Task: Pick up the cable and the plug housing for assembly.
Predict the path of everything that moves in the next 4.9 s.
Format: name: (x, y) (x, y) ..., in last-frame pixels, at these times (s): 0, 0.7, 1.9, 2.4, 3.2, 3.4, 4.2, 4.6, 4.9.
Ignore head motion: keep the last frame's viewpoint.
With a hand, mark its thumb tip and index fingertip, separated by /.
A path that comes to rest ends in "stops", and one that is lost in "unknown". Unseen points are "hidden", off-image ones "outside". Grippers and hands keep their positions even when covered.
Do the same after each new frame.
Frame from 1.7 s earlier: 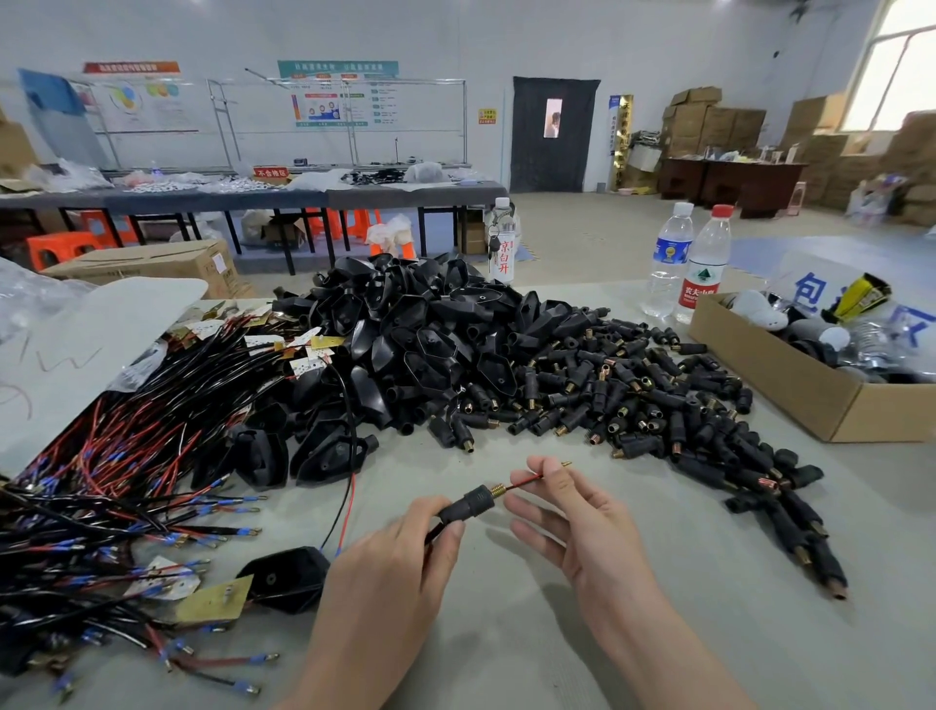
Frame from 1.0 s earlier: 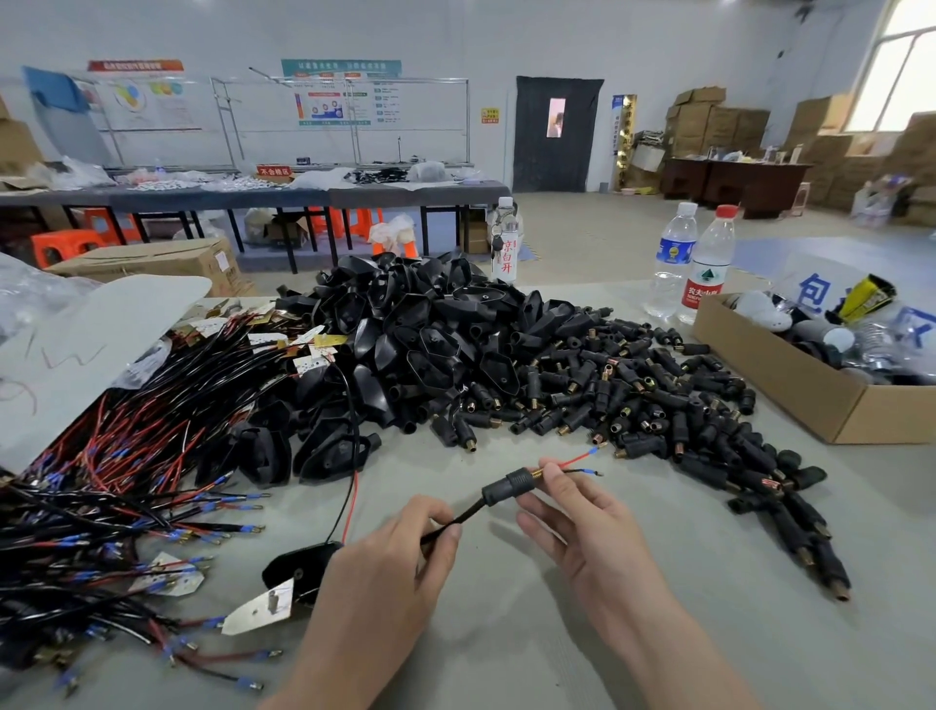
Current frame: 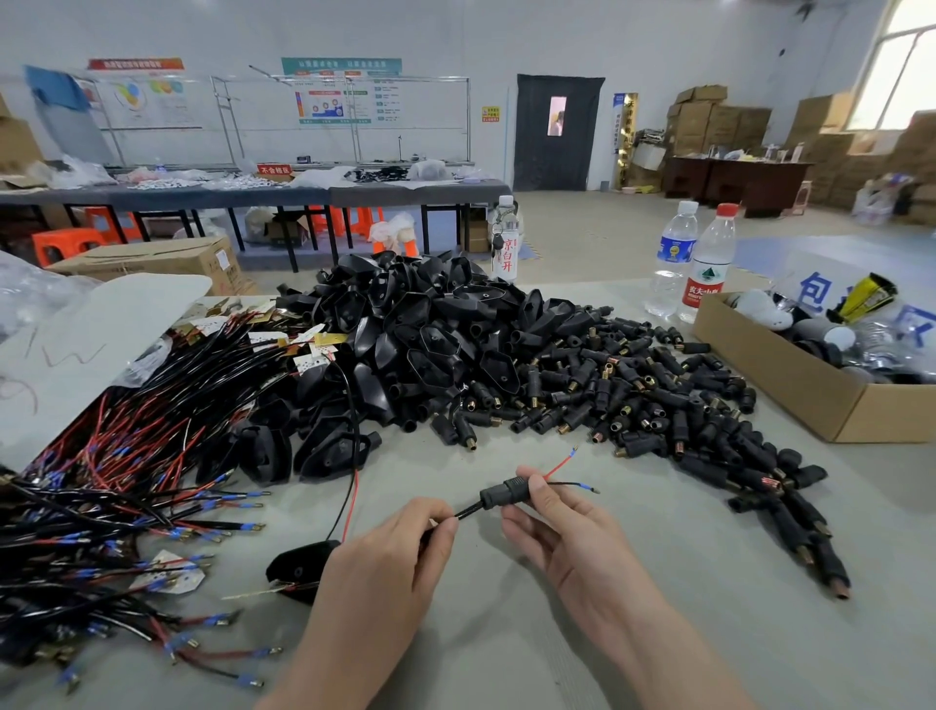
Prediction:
black cable with red lead and LED board: (450, 520) (443, 528) (459, 511) (459, 519) (515, 498) (525, 491) (560, 481) (560, 483) (565, 477)
black teardrop plastic housing: (304, 568) (306, 568) (317, 561) (324, 566) (334, 574) (326, 572) (424, 554) stops
black rubber stem with brass thread: (505, 493) (495, 501) (512, 490) (496, 499) (480, 517) (472, 517) stops
left hand: (451, 526)/(449, 535) (459, 532)/(452, 524) (446, 522)/(446, 525) (448, 532)/(443, 528) (467, 547)/(463, 516) (462, 539)/(462, 517) (458, 542)/(457, 531) stops
right hand: (528, 482)/(507, 476) (519, 484)/(495, 486) (534, 471)/(510, 477) (536, 466)/(500, 474) (507, 476)/(477, 490) (506, 476)/(473, 489) (601, 451)/(567, 460) (497, 494)/(481, 504) (553, 467)/(527, 476)

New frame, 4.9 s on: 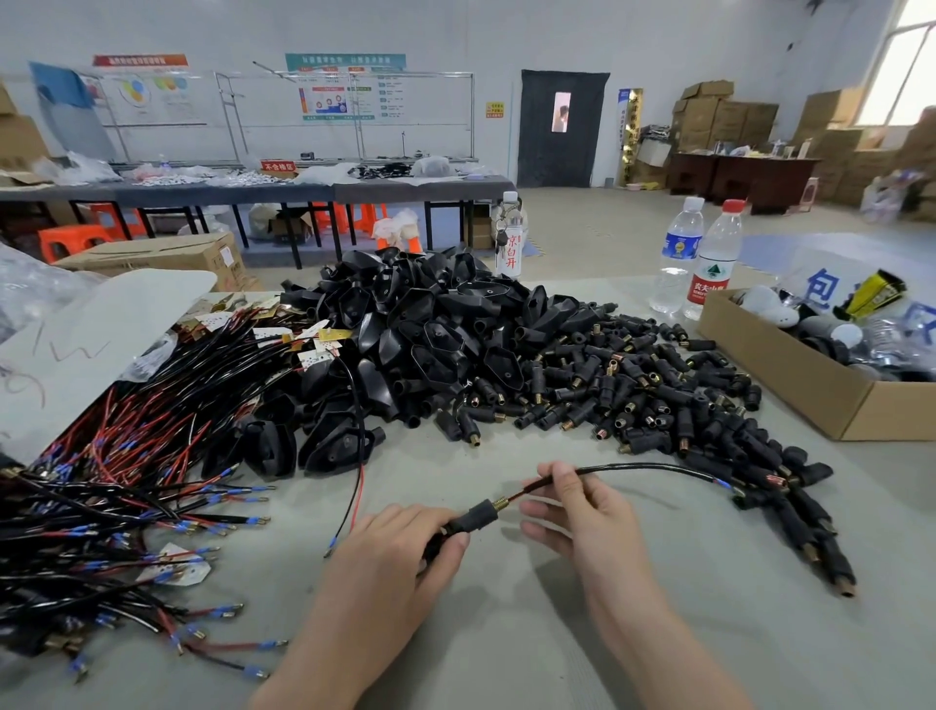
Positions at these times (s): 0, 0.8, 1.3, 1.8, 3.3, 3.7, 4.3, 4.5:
black cable with red lead and LED board: (570, 473) (563, 474) (554, 475) (553, 473) (576, 488) (560, 503) (72, 495) outside
black teardrop plastic housing: (433, 546) (431, 540) (427, 542) (429, 541) (437, 544) (424, 535) outside hidden
black rubber stem with brass thread: (472, 518) (492, 504) (484, 509) (486, 506) (468, 521) (458, 524) (54, 438) outside
left hand: (461, 536)/(461, 533) (456, 542)/(457, 525) (456, 544)/(452, 529) (457, 542)/(457, 528) (469, 537)/(466, 519) (461, 538)/(460, 519) outside/(7, 431) outside
right hand: (558, 463)/(532, 472) (528, 472)/(507, 494) (506, 480)/(496, 489) (507, 485)/(492, 481) (500, 487)/(478, 504) (504, 498)/(483, 511) (100, 596)/(74, 557) (43, 609)/outside

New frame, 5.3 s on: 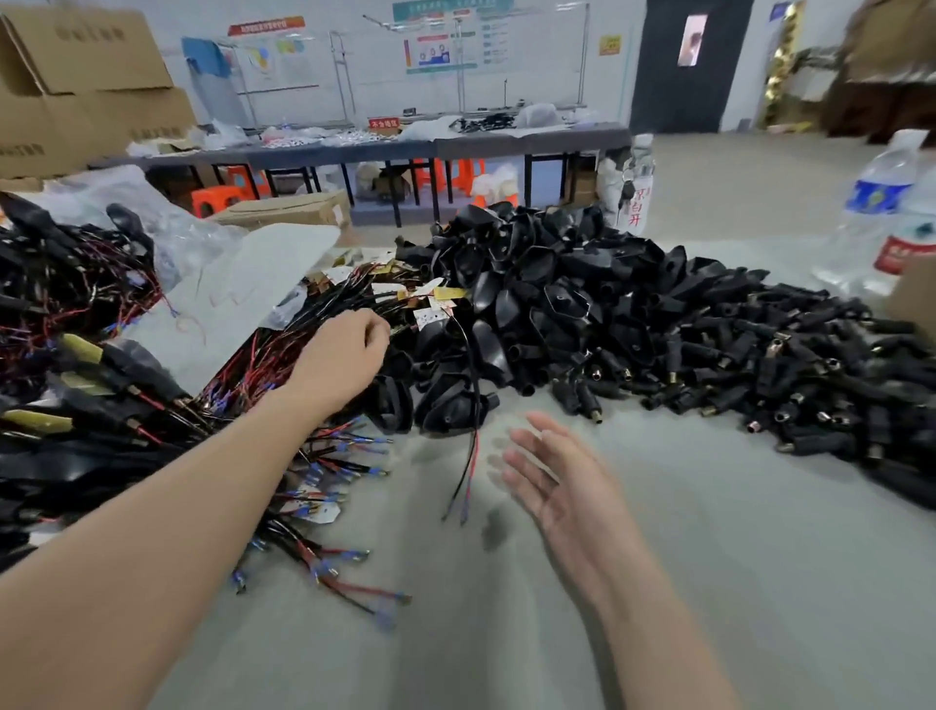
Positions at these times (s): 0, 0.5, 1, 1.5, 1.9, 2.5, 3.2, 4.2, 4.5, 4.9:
black cable with red lead and LED board: (474, 381) (500, 336) (455, 407) (435, 388) (427, 397) (508, 435) (493, 416) (532, 419) (604, 405) (657, 428)
black teardrop plastic housing: hidden hidden hidden (594, 373) (574, 376) (636, 422) (593, 451) (516, 425) (510, 426) (535, 439)
left hand: (381, 323)/(388, 334) (492, 285)/(487, 306) (433, 400)/(445, 413) (413, 395)/(422, 387) (414, 399)/(422, 390) (489, 426)/(505, 426) (490, 412)/(501, 414) (505, 430)/(513, 414) (505, 436)/(507, 432) (515, 448)/(513, 405)
right hand: (536, 436)/(523, 420) (552, 436)/(534, 418) (608, 423)/(588, 412) (597, 372)/(603, 347) (570, 372)/(566, 381) (664, 459)/(655, 433) (656, 455)/(648, 423) (685, 441)/(690, 413) (767, 430)/(785, 413) (838, 426)/(828, 422)

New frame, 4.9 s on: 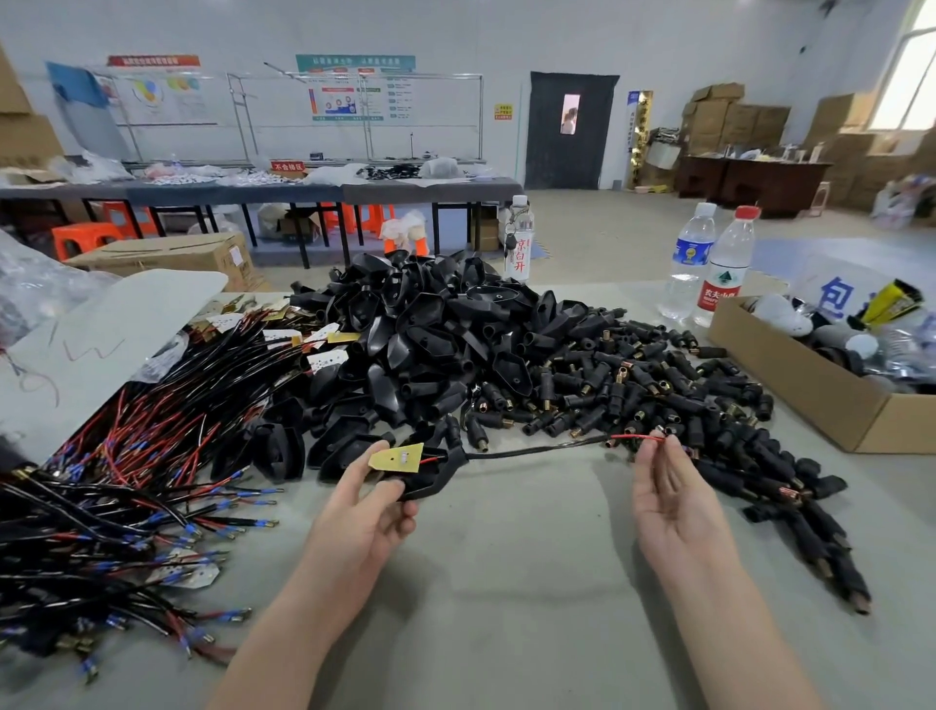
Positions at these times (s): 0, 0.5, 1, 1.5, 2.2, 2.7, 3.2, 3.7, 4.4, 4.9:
black cable with red lead and LED board: (526, 451) (553, 468) (560, 469) (577, 471) (611, 483) (518, 447) (526, 453) (525, 462) (496, 468) (465, 516)
black teardrop plastic housing: (421, 473) (444, 488) (458, 494) (460, 497) (452, 488) (368, 473) (375, 478) (379, 479) (352, 488) (335, 510)
left hand: (402, 484)/(399, 442) (420, 489)/(423, 456) (427, 490)/(435, 469) (424, 496)/(451, 477) (424, 495)/(446, 478) (332, 487)/(357, 466) (336, 486)/(367, 472) (340, 485)/(370, 472) (311, 488)/(338, 471) (494, 507)/(504, 478)
right hand: (661, 435)/(655, 432) (500, 474)/(491, 466) (507, 467)/(485, 473) (508, 467)/(488, 476) (511, 470)/(492, 467) (607, 446)/(576, 445) (629, 439)/(604, 433) (630, 444)/(605, 435) (593, 439)/(563, 436) (525, 446)/(492, 448)

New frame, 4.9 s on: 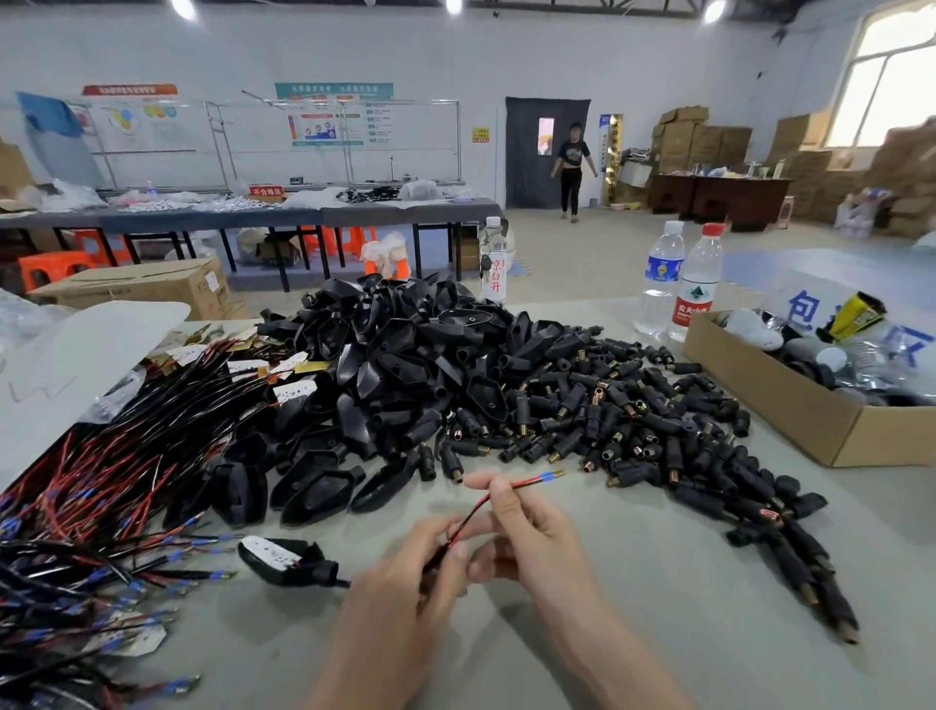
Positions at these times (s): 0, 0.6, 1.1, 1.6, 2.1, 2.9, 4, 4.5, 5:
black cable with red lead and LED board: (431, 561) (356, 542) (361, 549) (376, 562) (383, 565) (397, 572) (376, 578) (399, 591) (401, 582)
black teardrop plastic housing: (288, 562) (231, 591) (221, 589) (191, 595) (198, 593) (197, 595) (194, 597) (218, 603) (234, 607)
black rubber stem with brass thread: (450, 463) (450, 463) (448, 465) (502, 504) (530, 492) (537, 491) (469, 537) (486, 528) (497, 515)
left hand: (463, 548)/(472, 517) (379, 502)/(398, 502) (387, 510)/(402, 500) (416, 532)/(416, 537) (425, 541)/(420, 537) (436, 538)/(435, 552) (426, 522)/(433, 537) (397, 498)/(411, 540) (406, 548)/(402, 571)
right hand: (493, 481)/(460, 483) (471, 498)/(470, 478) (444, 466)/(447, 448) (511, 519)/(502, 497) (543, 505)/(528, 484) (554, 499)/(534, 473) (504, 522)/(494, 503) (518, 517)/(508, 505) (530, 513)/(518, 490)

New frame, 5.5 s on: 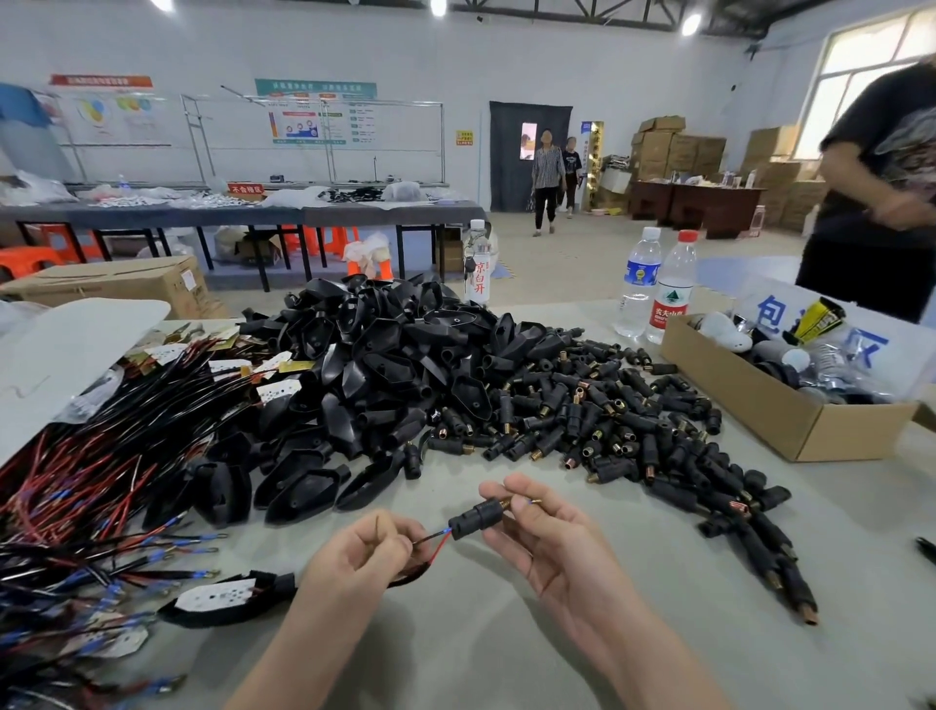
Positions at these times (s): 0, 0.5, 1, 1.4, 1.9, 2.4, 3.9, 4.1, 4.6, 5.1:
black cable with red lead and LED board: (392, 581) (384, 582) (374, 582) (371, 578) (388, 577) (395, 575) (410, 555) (416, 558) (415, 559) (424, 545)
black teardrop plastic housing: (227, 599) (227, 599) (210, 604) (207, 602) (204, 603) (195, 606) (243, 598) (245, 598) (245, 598) (270, 589)
black rubber stem with brass thread: (475, 518) (468, 524) (462, 527) (464, 518) (468, 523) (447, 535) (487, 527) (490, 528) (473, 535) (483, 524)
left hand: (397, 545)/(399, 576) (434, 533)/(436, 568) (428, 540)/(432, 548) (429, 535)/(421, 540) (437, 549)/(439, 541) (440, 553)/(440, 544) (432, 550)/(431, 561) (437, 553)/(439, 560) (443, 556)/(440, 555) (429, 551)/(425, 543)
right hand: (510, 508)/(496, 484) (498, 511)/(490, 492) (486, 515)/(473, 500) (494, 508)/(481, 495) (501, 502)/(482, 494) (514, 492)/(491, 481) (502, 494)/(481, 514) (506, 491)/(481, 511) (494, 497)/(470, 503) (510, 495)/(487, 493)

